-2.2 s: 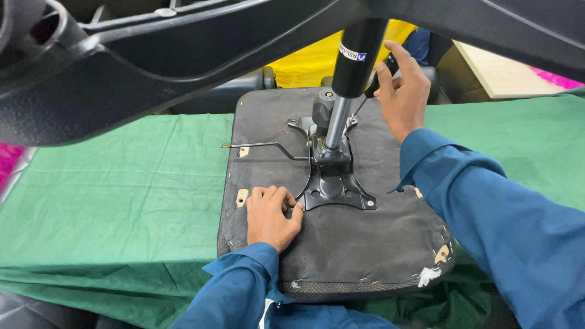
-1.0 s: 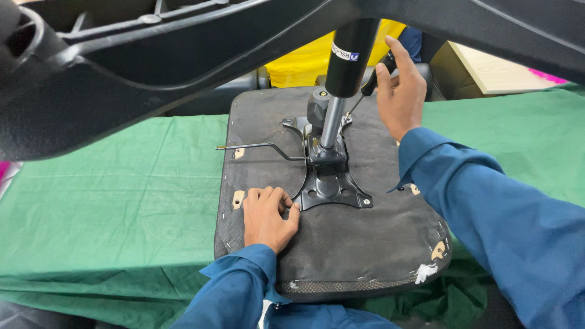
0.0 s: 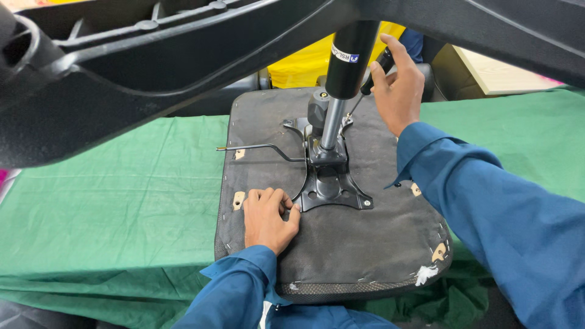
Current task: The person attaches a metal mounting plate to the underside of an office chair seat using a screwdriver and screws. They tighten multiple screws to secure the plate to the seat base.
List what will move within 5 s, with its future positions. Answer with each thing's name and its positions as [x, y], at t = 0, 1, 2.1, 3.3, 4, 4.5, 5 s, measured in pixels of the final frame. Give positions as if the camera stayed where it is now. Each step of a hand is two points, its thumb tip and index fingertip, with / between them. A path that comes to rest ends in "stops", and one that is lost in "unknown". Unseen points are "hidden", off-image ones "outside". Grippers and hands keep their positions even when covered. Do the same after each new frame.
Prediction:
black-handled screwdriver: [369, 84] [367, 85] [368, 85] [367, 84] [368, 88] [380, 152] [377, 152]
right hand: [374, 67]/[383, 37] [373, 63]/[383, 32] [374, 66]/[380, 37] [371, 58]/[378, 35] [376, 66]/[384, 52] [385, 164]/[396, 158] [353, 116]/[358, 100]

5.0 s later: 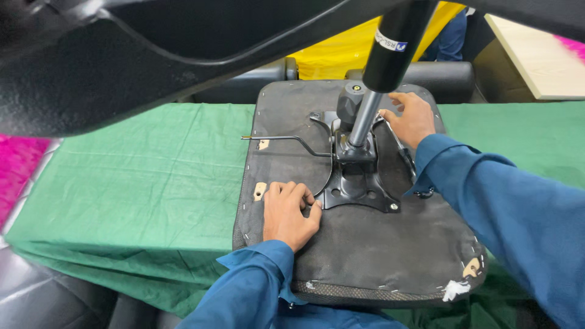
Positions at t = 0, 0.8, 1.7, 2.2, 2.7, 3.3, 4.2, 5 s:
black-handled screwdriver: [403, 153] [403, 153] [403, 153] [416, 146] [420, 117] [422, 75] [414, 64] [417, 59]
right hand: [382, 113]/[389, 97] [381, 113]/[380, 108] [402, 116]/[407, 110] [422, 162]/[436, 149] [423, 94]/[448, 64] [427, 58]/[457, 24] [414, 54]/[435, 22] [407, 50]/[416, 29]

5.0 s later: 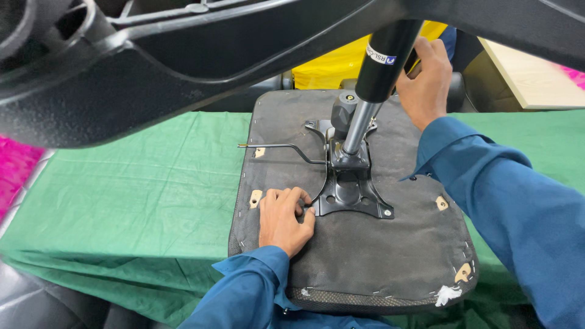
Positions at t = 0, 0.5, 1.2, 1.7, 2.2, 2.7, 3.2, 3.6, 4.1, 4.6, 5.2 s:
black-handled screwdriver: [407, 69] [399, 80] [395, 82] [394, 82] [394, 85] [399, 83] [400, 84] [395, 84] stops
right hand: [397, 61]/[405, 41] [399, 56]/[405, 37] [400, 54]/[400, 36] [397, 56]/[399, 35] [402, 55]/[407, 32] [411, 52]/[414, 38] [411, 55]/[411, 37] [403, 55]/[403, 39] stops

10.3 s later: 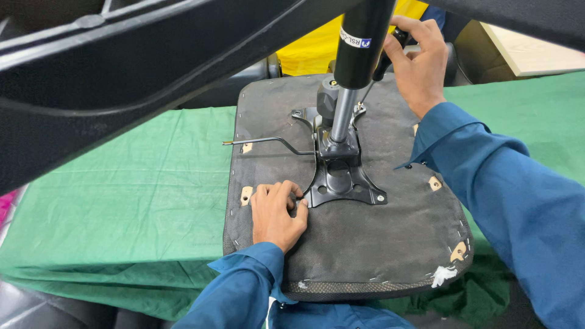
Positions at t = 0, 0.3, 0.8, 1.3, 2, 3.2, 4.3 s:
right hand: [387, 35]/[391, 16] [398, 33]/[393, 15] [401, 34]/[402, 9] [402, 34]/[396, 13] [395, 33]/[389, 19] [387, 38]/[389, 20] [386, 40]/[388, 17]

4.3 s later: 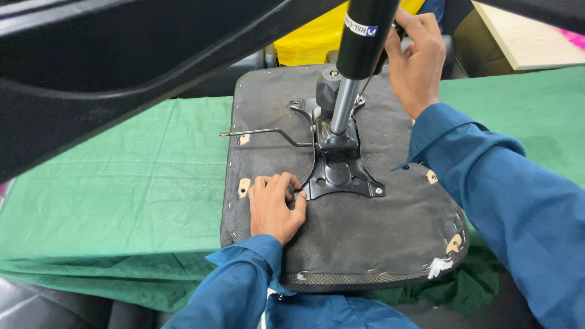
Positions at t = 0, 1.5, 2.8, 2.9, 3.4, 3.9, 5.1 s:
right hand: [389, 29]/[391, 6] [388, 34]/[391, 11] [390, 32]/[391, 12] [387, 31]/[390, 13] [390, 34]/[394, 14] [391, 31]/[396, 13] [405, 34]/[403, 10]

